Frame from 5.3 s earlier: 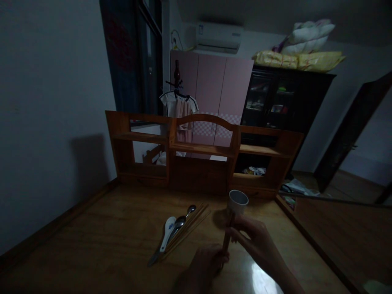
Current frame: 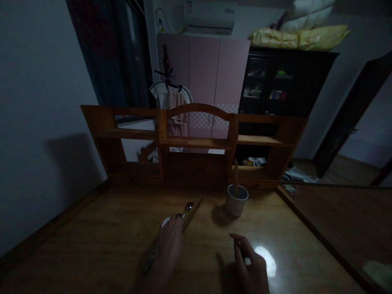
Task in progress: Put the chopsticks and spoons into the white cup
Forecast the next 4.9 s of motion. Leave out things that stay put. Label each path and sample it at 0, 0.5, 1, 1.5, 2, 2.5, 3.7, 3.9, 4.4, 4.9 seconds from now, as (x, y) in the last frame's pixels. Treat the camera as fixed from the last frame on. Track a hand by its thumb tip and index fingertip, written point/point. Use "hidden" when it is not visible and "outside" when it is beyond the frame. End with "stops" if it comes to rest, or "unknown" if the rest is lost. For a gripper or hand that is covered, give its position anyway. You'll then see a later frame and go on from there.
pair of wooden chopsticks: hidden (182, 228) (186, 214) (217, 232) (222, 239) (224, 240) (224, 242) (224, 241) (259, 168) (243, 184)
left hand: (176, 227)/(182, 225) (177, 228)/(182, 226) (182, 221)/(187, 221) (219, 243)/(223, 244) (223, 251)/(228, 250) (224, 260)/(226, 259) (221, 258)/(226, 262) (221, 257)/(225, 259) (199, 257)/(205, 264) (198, 256)/(205, 264)
right hand: (236, 246)/(232, 238) (236, 247)/(231, 238) (235, 247)/(230, 238) (233, 234)/(227, 220) (225, 226)/(220, 225) (225, 230)/(223, 232) (225, 231)/(225, 231) (225, 230)/(224, 230) (268, 159)/(267, 159) (247, 172)/(250, 175)

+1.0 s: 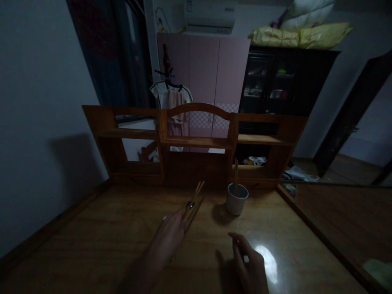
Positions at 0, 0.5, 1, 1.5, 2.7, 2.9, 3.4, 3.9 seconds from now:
pair of wooden chopsticks: (186, 212) (217, 230) (222, 236) (224, 237) (224, 239) (224, 238) (258, 166) (242, 183)
left hand: (183, 219)/(187, 219) (219, 241)/(223, 242) (223, 249)/(228, 247) (224, 257)/(226, 256) (221, 255)/(226, 259) (221, 254)/(225, 256) (200, 254)/(205, 262) (199, 254)/(205, 261)
right hand: (235, 244)/(230, 236) (233, 232)/(227, 218) (225, 223)/(220, 222) (225, 227)/(223, 229) (225, 229)/(225, 228) (225, 228)/(224, 228) (267, 157)/(266, 158) (247, 171)/(250, 174)

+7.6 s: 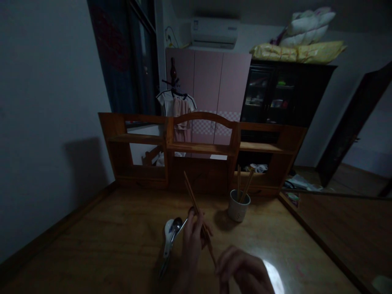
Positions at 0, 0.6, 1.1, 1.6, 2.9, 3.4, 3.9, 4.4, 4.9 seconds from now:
pair of wooden chopsticks: hidden (230, 234) (228, 244) (228, 245) (227, 244) (227, 244) (228, 246) (228, 245) (228, 241)
right hand: (237, 268)/(223, 277) (235, 229)/(230, 219) (231, 238)/(229, 237) (228, 239)/(228, 240) (226, 241)/(233, 248) (227, 240)/(234, 247) (227, 242)/(233, 250) (226, 242)/(230, 246) (227, 239)/(230, 244)

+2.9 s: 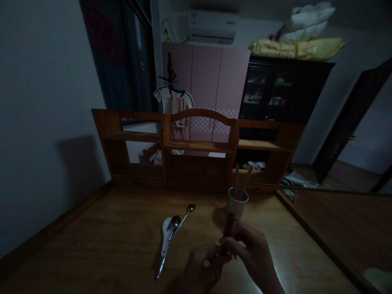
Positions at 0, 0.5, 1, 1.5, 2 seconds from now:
left hand: (228, 259)/(234, 257) (225, 256)/(230, 258) (226, 259)/(231, 261) (228, 255)/(232, 263) (226, 249)/(231, 260)

